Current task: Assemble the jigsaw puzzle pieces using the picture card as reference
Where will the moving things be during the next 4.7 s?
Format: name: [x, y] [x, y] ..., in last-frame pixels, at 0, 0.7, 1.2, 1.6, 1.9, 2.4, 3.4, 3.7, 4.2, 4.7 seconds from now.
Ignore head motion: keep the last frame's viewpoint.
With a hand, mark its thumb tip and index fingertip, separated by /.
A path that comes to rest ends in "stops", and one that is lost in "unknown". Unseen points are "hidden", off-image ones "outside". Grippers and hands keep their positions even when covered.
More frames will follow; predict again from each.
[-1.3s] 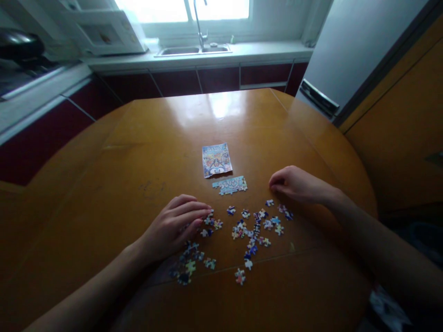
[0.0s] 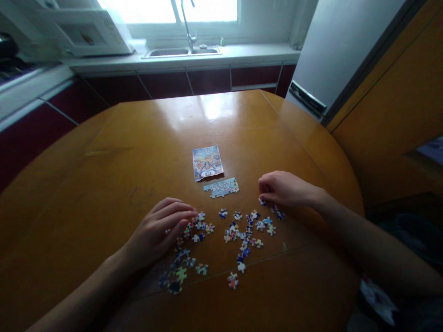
pink and white puzzle piece: [276, 210] [273, 211] [248, 191] [221, 237] [215, 245] [202, 228] [191, 210] stops
left hand: [187, 222]/[199, 216] [187, 221]/[199, 216] [189, 224]/[201, 219] [209, 244]/[209, 232] [211, 253]/[213, 244] [200, 232]/[201, 225] [184, 210]/[191, 204] [184, 210]/[188, 205] [182, 208]/[183, 207] [181, 208]/[183, 207]
right hand: [262, 198]/[267, 198] [278, 211]/[277, 210] [247, 198]/[248, 192] [219, 249]/[225, 235] [213, 261]/[220, 246] [217, 243]/[225, 237] [274, 195]/[274, 193] [283, 217]/[281, 213] [271, 223]/[276, 222] [266, 221]/[268, 225]

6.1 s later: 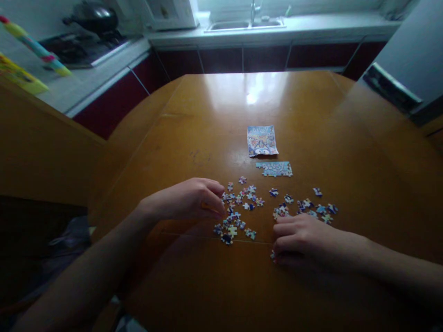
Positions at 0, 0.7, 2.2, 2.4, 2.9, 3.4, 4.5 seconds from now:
dark blue-gray puzzle piece: [218, 229] [217, 230] [213, 210] stops
left hand: [224, 217]/[223, 223] [219, 225]/[208, 220] [224, 206]/[227, 210] [224, 203]/[227, 206] [228, 209]/[229, 210] [228, 207]/[230, 210] [225, 188]/[235, 185]
right hand: [279, 263]/[284, 261] [268, 245]/[276, 252] [266, 238]/[265, 247] [267, 237]/[266, 246] [265, 238]/[266, 247] [264, 241]/[267, 250] [261, 257]/[274, 256]

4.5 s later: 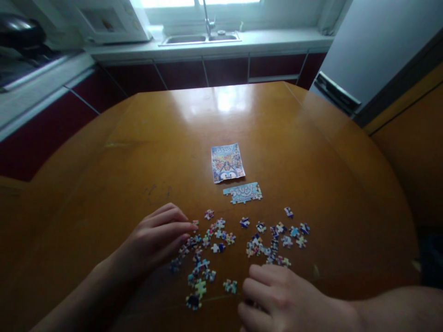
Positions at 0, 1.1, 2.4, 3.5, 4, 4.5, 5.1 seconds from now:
left hand: [186, 236]/[198, 231] [189, 237]/[200, 233] [187, 236]/[199, 234] [193, 228]/[203, 221] [199, 235]/[211, 221] [190, 225]/[203, 212] [179, 214]/[190, 209]
right hand: [236, 327]/[252, 317] [284, 191]/[279, 192] [278, 230]/[277, 234] [274, 210]/[279, 215] [273, 208]/[278, 216] [277, 205]/[277, 210] [296, 172]/[294, 170]

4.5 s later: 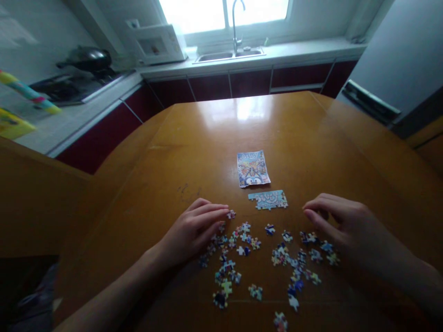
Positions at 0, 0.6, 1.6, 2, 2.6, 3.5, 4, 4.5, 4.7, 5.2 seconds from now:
blue patterned puzzle piece: hidden [212, 249] [212, 249] [212, 249] [212, 249] [212, 249] [212, 249] [212, 249] [213, 255] [249, 248]
left hand: [219, 224]/[232, 213] [210, 211]/[220, 208] [218, 223]/[219, 222] [217, 227]/[218, 224] [217, 235]/[208, 228] [213, 228]/[210, 225] [198, 258]/[201, 259] [197, 264]/[200, 269] [209, 260]/[208, 260] [248, 264]/[244, 246]
right hand: [307, 213]/[307, 219] [328, 182]/[324, 180] [320, 192]/[316, 189] [318, 194]/[314, 192] [318, 195]/[314, 193] [318, 195]/[314, 193] [318, 196]/[315, 194] [317, 196]/[313, 194] [312, 199]/[309, 197] [261, 272]/[258, 256]

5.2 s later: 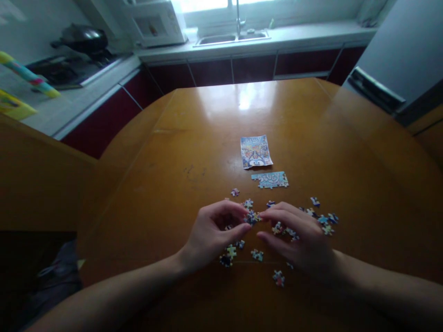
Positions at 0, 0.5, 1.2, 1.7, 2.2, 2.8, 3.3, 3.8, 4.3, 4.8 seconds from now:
blue patterned puzzle piece: [251, 218] [254, 225] [254, 226] [253, 226] [272, 214] [289, 190] stops
left hand: [251, 228]/[247, 214] [256, 234]/[250, 224] [249, 234]/[250, 227] [248, 233]/[250, 228] [242, 218]/[251, 212] [242, 178]/[247, 182] [234, 170]/[238, 178] stops
right hand: [262, 234]/[260, 220] [263, 232]/[259, 227] [264, 234]/[258, 227] [265, 235]/[260, 234] [283, 220]/[280, 221] [295, 192]/[294, 195] [297, 190]/[294, 192] [297, 187]/[294, 190] [296, 189]/[292, 191] [295, 192]/[290, 192]

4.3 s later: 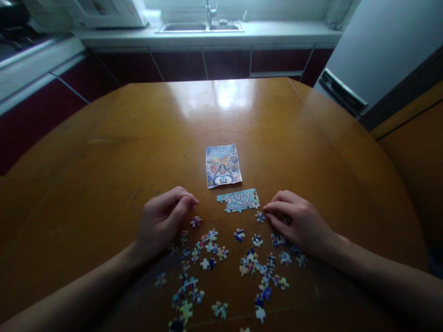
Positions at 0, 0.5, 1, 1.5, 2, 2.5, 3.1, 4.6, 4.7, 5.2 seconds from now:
blue patterned puzzle piece: [260, 217] [260, 217] [260, 216] [260, 216] [259, 217] [260, 218] [260, 218] hidden [271, 210] [270, 209]

